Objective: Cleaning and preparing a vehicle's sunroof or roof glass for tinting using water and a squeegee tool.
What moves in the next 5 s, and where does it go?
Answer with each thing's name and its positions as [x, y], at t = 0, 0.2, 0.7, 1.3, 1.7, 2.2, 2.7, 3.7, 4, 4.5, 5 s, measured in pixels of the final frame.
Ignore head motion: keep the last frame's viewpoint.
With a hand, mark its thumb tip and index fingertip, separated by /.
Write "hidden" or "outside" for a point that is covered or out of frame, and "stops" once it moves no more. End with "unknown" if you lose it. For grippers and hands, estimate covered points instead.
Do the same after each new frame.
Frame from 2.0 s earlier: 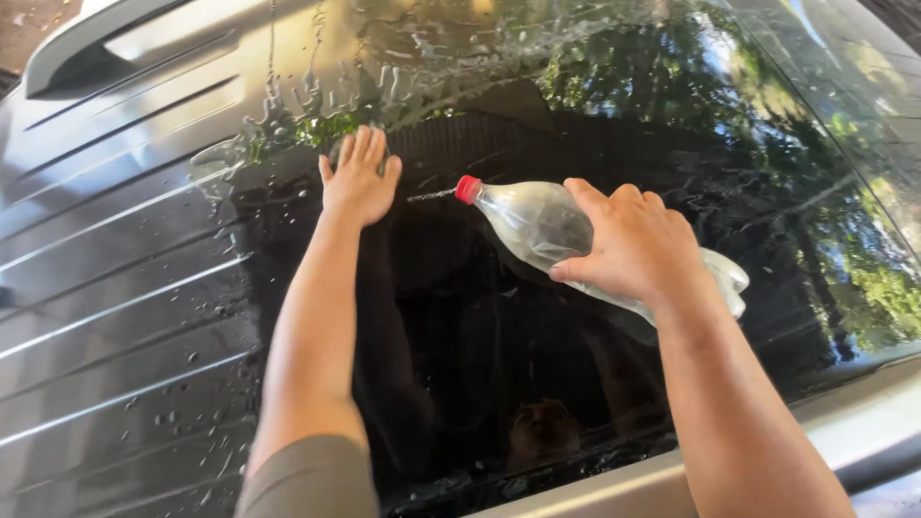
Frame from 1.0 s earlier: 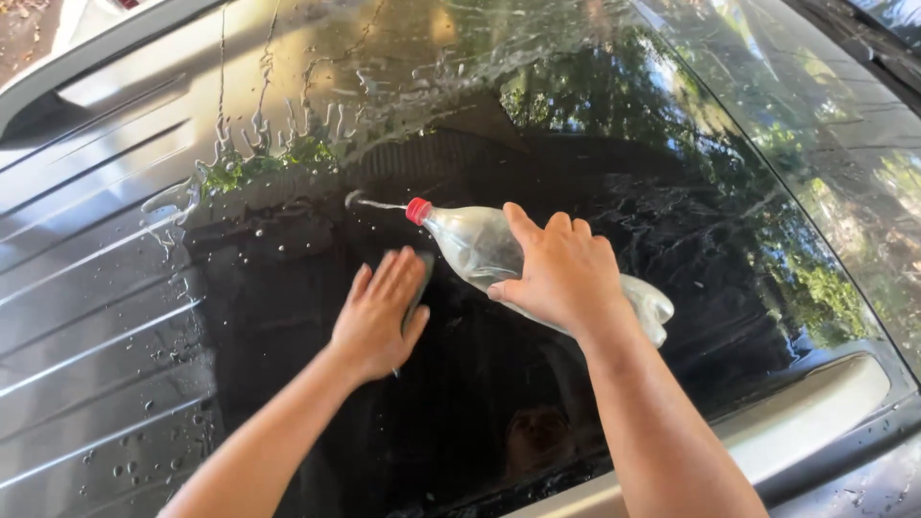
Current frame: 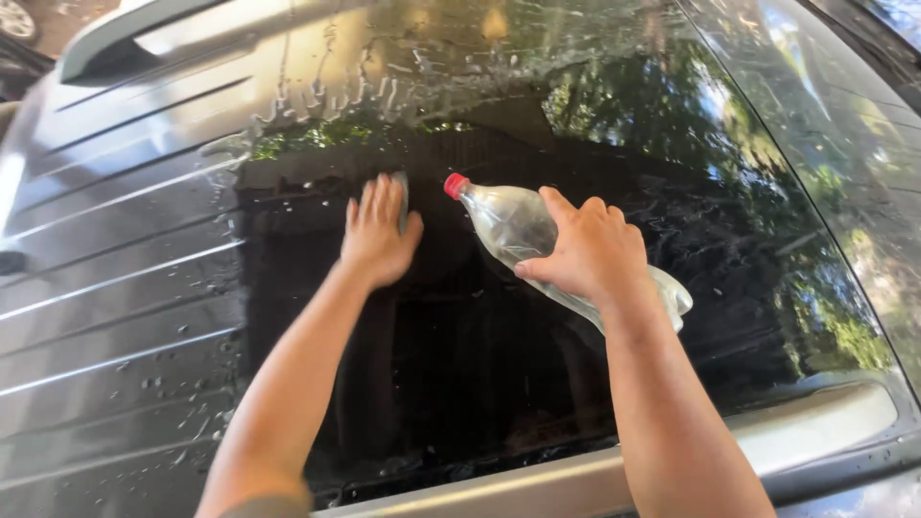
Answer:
clear plastic bottle with red cap: [564, 255] [569, 256] [577, 271] [432, 221] [247, 222] [276, 230] [289, 264] [286, 273] [292, 280] [295, 273] [288, 271]
small grey folded sanding sheet: [389, 199] [387, 324] [384, 323] [345, 290] [345, 290] [431, 318] [474, 227] [453, 188] [465, 109] [439, 105] [501, 96]
left hand: [417, 223]/[391, 183] [422, 358]/[397, 287] [398, 321]/[384, 282] [414, 323]/[396, 262] [314, 306]/[221, 224] [321, 255]/[215, 224] [308, 291]/[267, 222] [285, 278]/[290, 246] [286, 278]/[293, 248] [289, 272]/[295, 246] [287, 269]/[294, 243]
right hand: [521, 274]/[545, 186] [522, 282]/[547, 187] [552, 240]/[587, 178] [424, 260]/[422, 149] [247, 296]/[246, 182] [439, 308]/[441, 270] [496, 238]/[502, 214] [451, 212]/[451, 164] [449, 132]/[465, 96] [425, 127]/[434, 94] [486, 119]/[497, 81]

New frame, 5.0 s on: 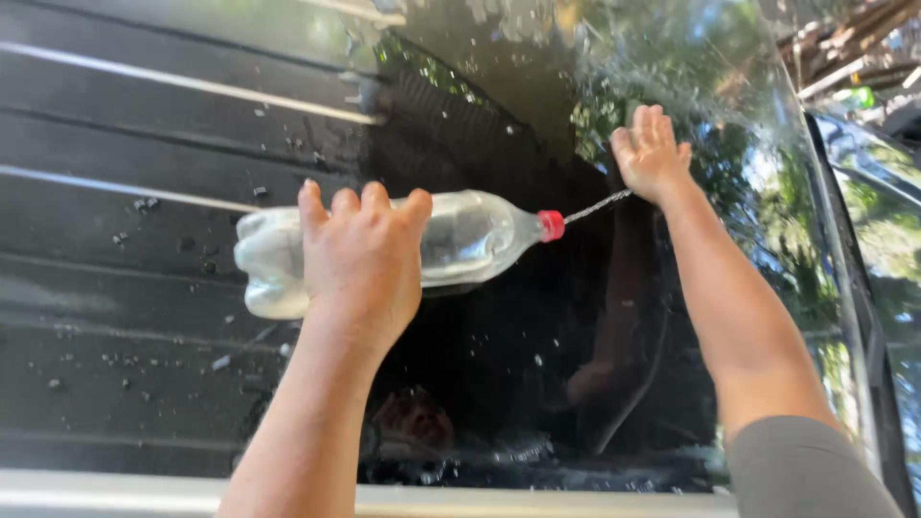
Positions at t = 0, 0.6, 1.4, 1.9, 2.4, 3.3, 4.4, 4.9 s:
small grey folded sanding sheet: [645, 132] [620, 189] [577, 223] [574, 264] [631, 264] [656, 329] [659, 191] [653, 135]
left hand: [393, 245]/[412, 213] [389, 240]/[416, 206] [398, 234]/[418, 217] [388, 232]/[421, 201] [384, 244]/[424, 194] [391, 244]/[430, 201] [395, 250]/[424, 208] [394, 247]/[418, 199]
right hand: [611, 144]/[636, 109] [594, 233]/[620, 182] [562, 265]/[568, 210] [559, 309]/[561, 250] [612, 301]/[620, 250] [643, 367]/[653, 311] [639, 215]/[653, 170] [634, 154]/[637, 127]

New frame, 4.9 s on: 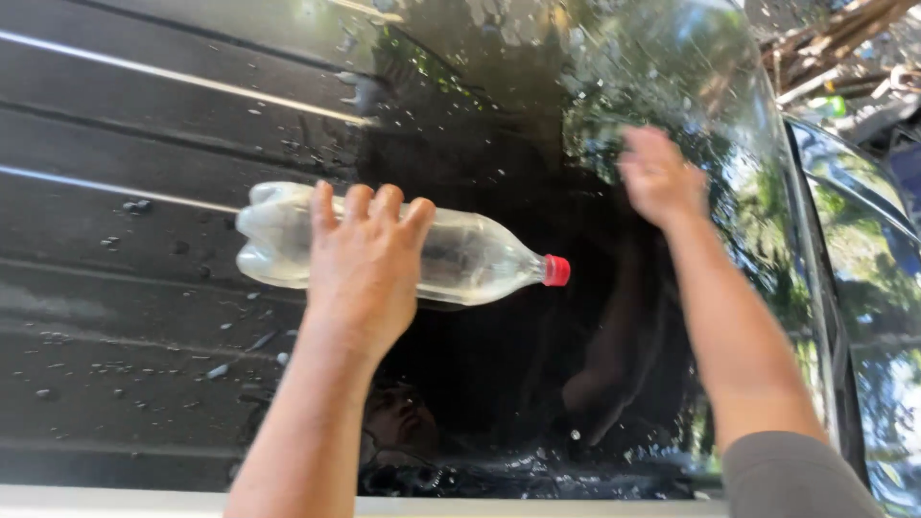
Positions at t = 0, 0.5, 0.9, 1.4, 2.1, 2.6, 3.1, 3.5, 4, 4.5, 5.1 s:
clear plastic bottle with red cap: [396, 249] [410, 250] [417, 242] [411, 236] [404, 228] [375, 225] [378, 219] [377, 212] [369, 235] [363, 252] [296, 288]
small grey folded sanding sheet: [643, 147] [620, 135] [518, 108] [574, 104] [533, 97] [484, 92] [504, 98] [689, 143] [551, 275] [546, 333] [541, 351]
left hand: [397, 254]/[423, 207] [391, 266]/[428, 209] [395, 261]/[431, 203] [390, 246]/[427, 194] [377, 246]/[411, 188] [361, 233]/[378, 182] [371, 227]/[390, 183] [380, 229]/[394, 191] [372, 232]/[387, 196] [377, 244]/[408, 207] [317, 306]/[360, 237]
right hand: [624, 165]/[627, 138] [610, 151]/[611, 125] [531, 132]/[531, 108] [569, 128]/[564, 116] [531, 117]/[531, 88] [479, 111]/[483, 82] [513, 117]/[513, 98] [668, 151]/[677, 134] [561, 306]/[549, 256] [542, 382]/[531, 324] [535, 390]/[527, 339]

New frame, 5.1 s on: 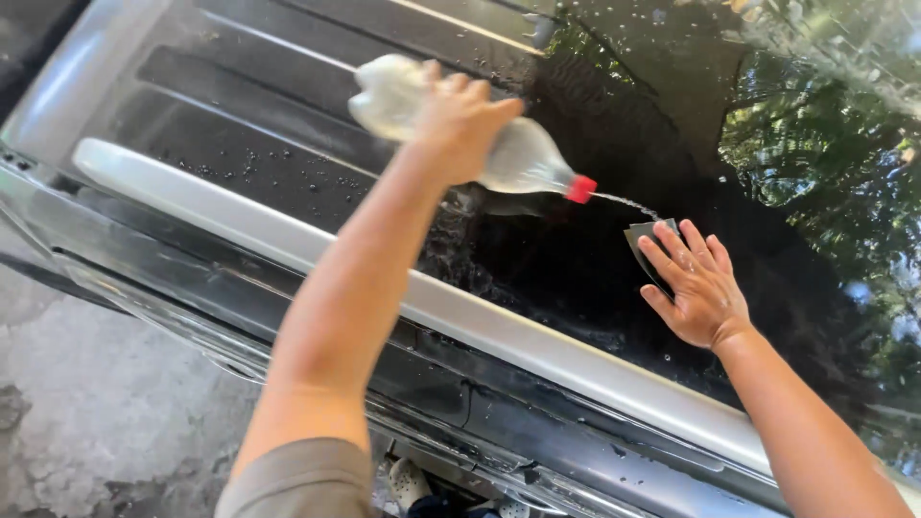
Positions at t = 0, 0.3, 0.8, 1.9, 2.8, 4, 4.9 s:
clear plastic bottle with red cap: [468, 132] [375, 152] [359, 111] stops
small grey folded sanding sheet: [658, 252] [658, 258] [643, 242] [500, 229] [658, 297] [627, 288] [475, 202]
left hand: [473, 165]/[518, 112] [377, 187]/[421, 123] [462, 233]/[420, 163] [464, 232]/[456, 231] [464, 229]/[452, 231] [463, 227]/[446, 229] [474, 222]/[457, 222]
right hand: [645, 288]/[646, 239] [643, 294]/[645, 244] [627, 275]/[631, 227] [534, 278]/[488, 251] [666, 335]/[625, 308] [627, 324]/[590, 295] [505, 259]/[465, 218]

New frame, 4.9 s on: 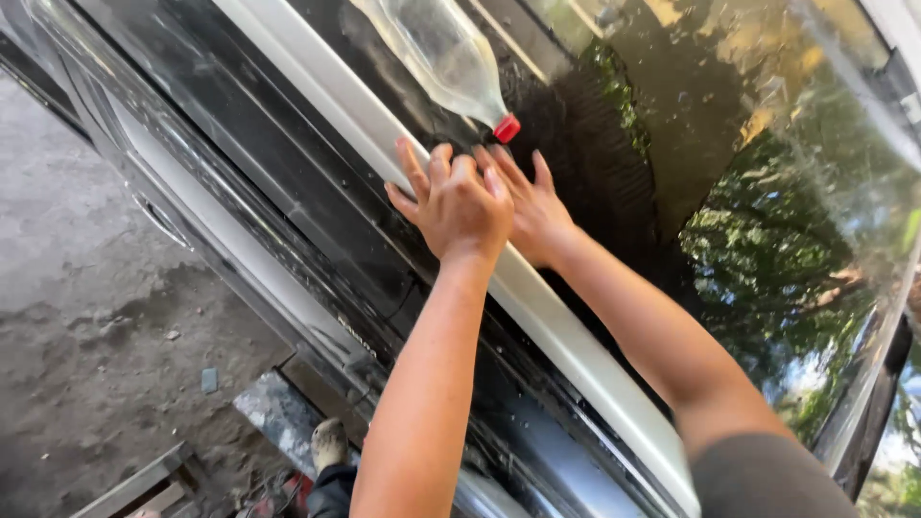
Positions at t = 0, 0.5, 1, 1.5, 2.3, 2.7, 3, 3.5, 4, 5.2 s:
small grey folded sanding sheet: [492, 164] [618, 324] [683, 353] [577, 186] [644, 276] [687, 283] [661, 301] [615, 225] [632, 312] [527, 209]
left hand: [489, 167]/[474, 161] [488, 169]/[477, 163] [491, 164]/[485, 165] [498, 168]/[492, 169] [489, 161]/[483, 163] [485, 171]/[481, 171] [485, 170]/[481, 175] [491, 181]/[481, 182] [493, 176]/[480, 175] [493, 173]/[479, 172]
right hand: [495, 228]/[476, 175] [607, 361]/[588, 320] [662, 398]/[657, 352] [565, 237]/[571, 191] [622, 313]/[643, 270] [646, 312]/[670, 276] [639, 341]/[650, 298] [587, 257]/[600, 216] [608, 347]/[613, 302] [516, 242]/[513, 196]

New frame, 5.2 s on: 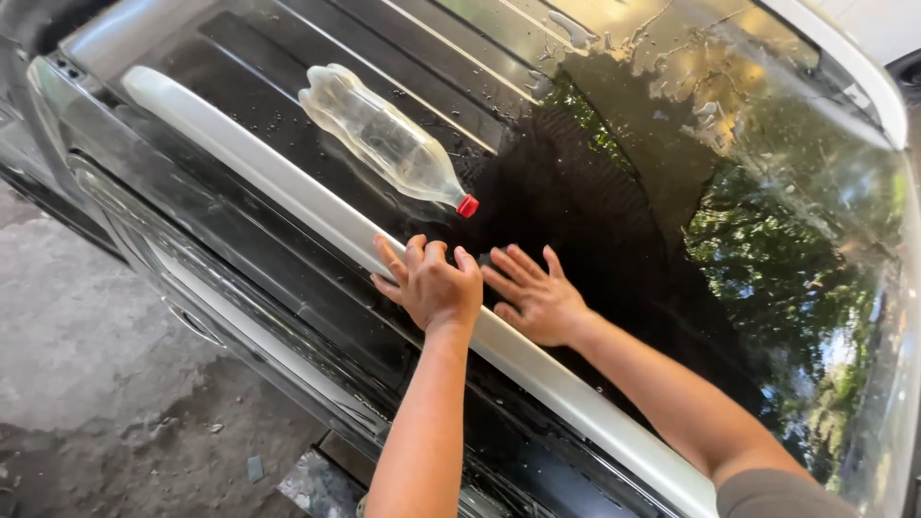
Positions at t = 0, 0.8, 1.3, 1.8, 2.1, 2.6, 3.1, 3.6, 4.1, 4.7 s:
small grey folded sanding sheet: [501, 268] [495, 175] [508, 153] [551, 228] [582, 275] [635, 292] [719, 446] outside [551, 478] [546, 516]
left hand: [458, 251]/[448, 252] [454, 252]/[443, 251] [451, 249]/[439, 247] [447, 247]/[437, 247] [445, 246]/[436, 247] [436, 237]/[427, 241] [376, 198]/[368, 199] [613, 503]/[622, 483] [527, 463]/[530, 453] [532, 504]/[528, 494]
right hand: [498, 300]/[486, 259] [475, 216]/[486, 176] [487, 184]/[503, 148] [539, 253]/[544, 210] [575, 312]/[580, 267] [616, 316]/[634, 282] [717, 453]/[703, 432] outside outside/[566, 498] outside

